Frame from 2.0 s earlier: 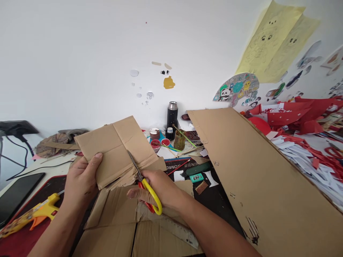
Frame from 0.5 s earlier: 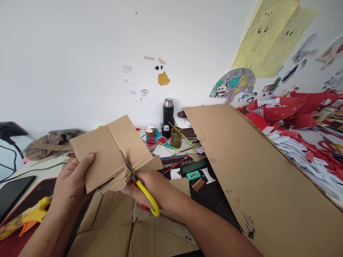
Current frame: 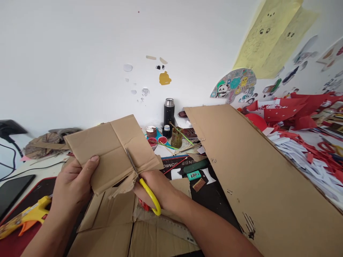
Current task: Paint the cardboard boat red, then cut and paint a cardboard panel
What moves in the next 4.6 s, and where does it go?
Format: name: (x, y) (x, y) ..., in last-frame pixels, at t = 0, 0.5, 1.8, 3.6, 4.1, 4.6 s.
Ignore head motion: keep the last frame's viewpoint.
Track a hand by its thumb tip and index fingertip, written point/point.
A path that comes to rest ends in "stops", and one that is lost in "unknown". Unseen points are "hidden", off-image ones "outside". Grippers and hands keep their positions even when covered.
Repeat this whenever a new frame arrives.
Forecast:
scissors with red and yellow handles: (140, 181) (143, 180) (140, 183) (153, 172) (154, 165) (145, 172)
creased cardboard panel: (108, 153) (111, 156) (75, 140) (107, 151) (99, 146) (104, 150)
left hand: (102, 156)/(100, 156) (103, 156)/(103, 154) (89, 157)/(74, 153) (108, 162)/(107, 155) (105, 155)/(103, 149) (107, 156)/(106, 151)
right hand: (129, 187)/(133, 195) (132, 185)/(133, 190) (129, 187)/(135, 191) (144, 155)/(146, 168) (144, 156)/(143, 164) (129, 173)/(139, 180)

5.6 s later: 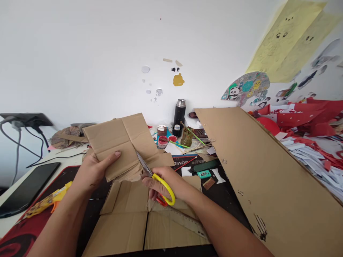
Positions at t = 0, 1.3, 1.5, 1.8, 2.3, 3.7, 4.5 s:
scissors with red and yellow handles: (152, 177) (151, 179) (152, 177) (152, 176) (154, 176) (157, 173) (157, 172)
creased cardboard panel: (119, 147) (119, 149) (121, 148) (124, 149) (124, 150) (133, 160) (133, 160)
left hand: (124, 154)/(121, 146) (122, 152)/(119, 147) (123, 152)/(120, 148) (126, 153)/(123, 147) (129, 158)/(127, 149) (131, 151)/(129, 150) (132, 152)/(129, 151)
right hand: (138, 184)/(145, 187) (137, 186)/(137, 182) (140, 179)/(144, 186) (138, 175)/(150, 188) (140, 174)/(150, 188) (142, 171)/(158, 181) (143, 171)/(159, 181)

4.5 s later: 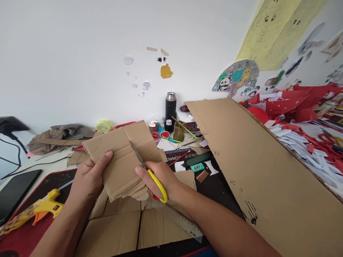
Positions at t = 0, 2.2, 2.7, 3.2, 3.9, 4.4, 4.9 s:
creased cardboard panel: (120, 161) (120, 167) (122, 172) (124, 174) stops
right hand: (132, 171)/(150, 179) (127, 180)/(147, 181) (124, 185)/(144, 182) (128, 178)/(141, 181) (129, 176)/(145, 182) (124, 187)/(140, 180) (126, 180)/(139, 179)

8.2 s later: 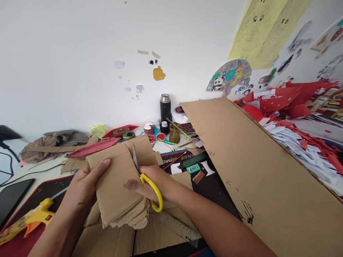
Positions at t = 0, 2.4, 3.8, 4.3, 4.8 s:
scissors with red and yellow handles: (142, 177) (144, 173) (149, 206) (127, 183) (151, 189)
creased cardboard panel: (118, 183) (94, 162) (72, 162) (74, 165) (102, 166)
left hand: (116, 160)/(111, 156) (80, 151)/(76, 152) (50, 153)/(50, 151) (52, 154)/(51, 153) (88, 152)/(88, 149)
right hand: (116, 189)/(128, 186) (128, 175)/(143, 179) (146, 216)/(151, 213) (116, 186)/(124, 183) (141, 191)/(148, 180)

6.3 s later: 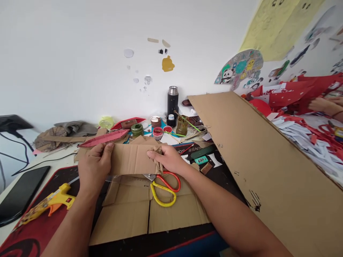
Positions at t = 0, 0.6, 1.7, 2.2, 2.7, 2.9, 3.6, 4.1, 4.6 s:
creased cardboard panel: (133, 159) (134, 156) (93, 142) (108, 144) (122, 147) (127, 148) (132, 150) (142, 151) (143, 152)
small ragged cardboard scrap: hidden hidden (182, 129) (172, 140) hidden hidden hidden hidden hidden
left hand: (112, 144)/(112, 154) (122, 151)/(124, 147) (89, 144)/(77, 139) unknown
right hand: (144, 153)/(152, 159) (149, 146)/(153, 152) (174, 124)/(169, 137) (183, 121)/(167, 137) (159, 137)/(151, 149) (156, 138)/(153, 151) (153, 142)/(158, 153) (158, 138)/(160, 146) (160, 137)/(161, 145)

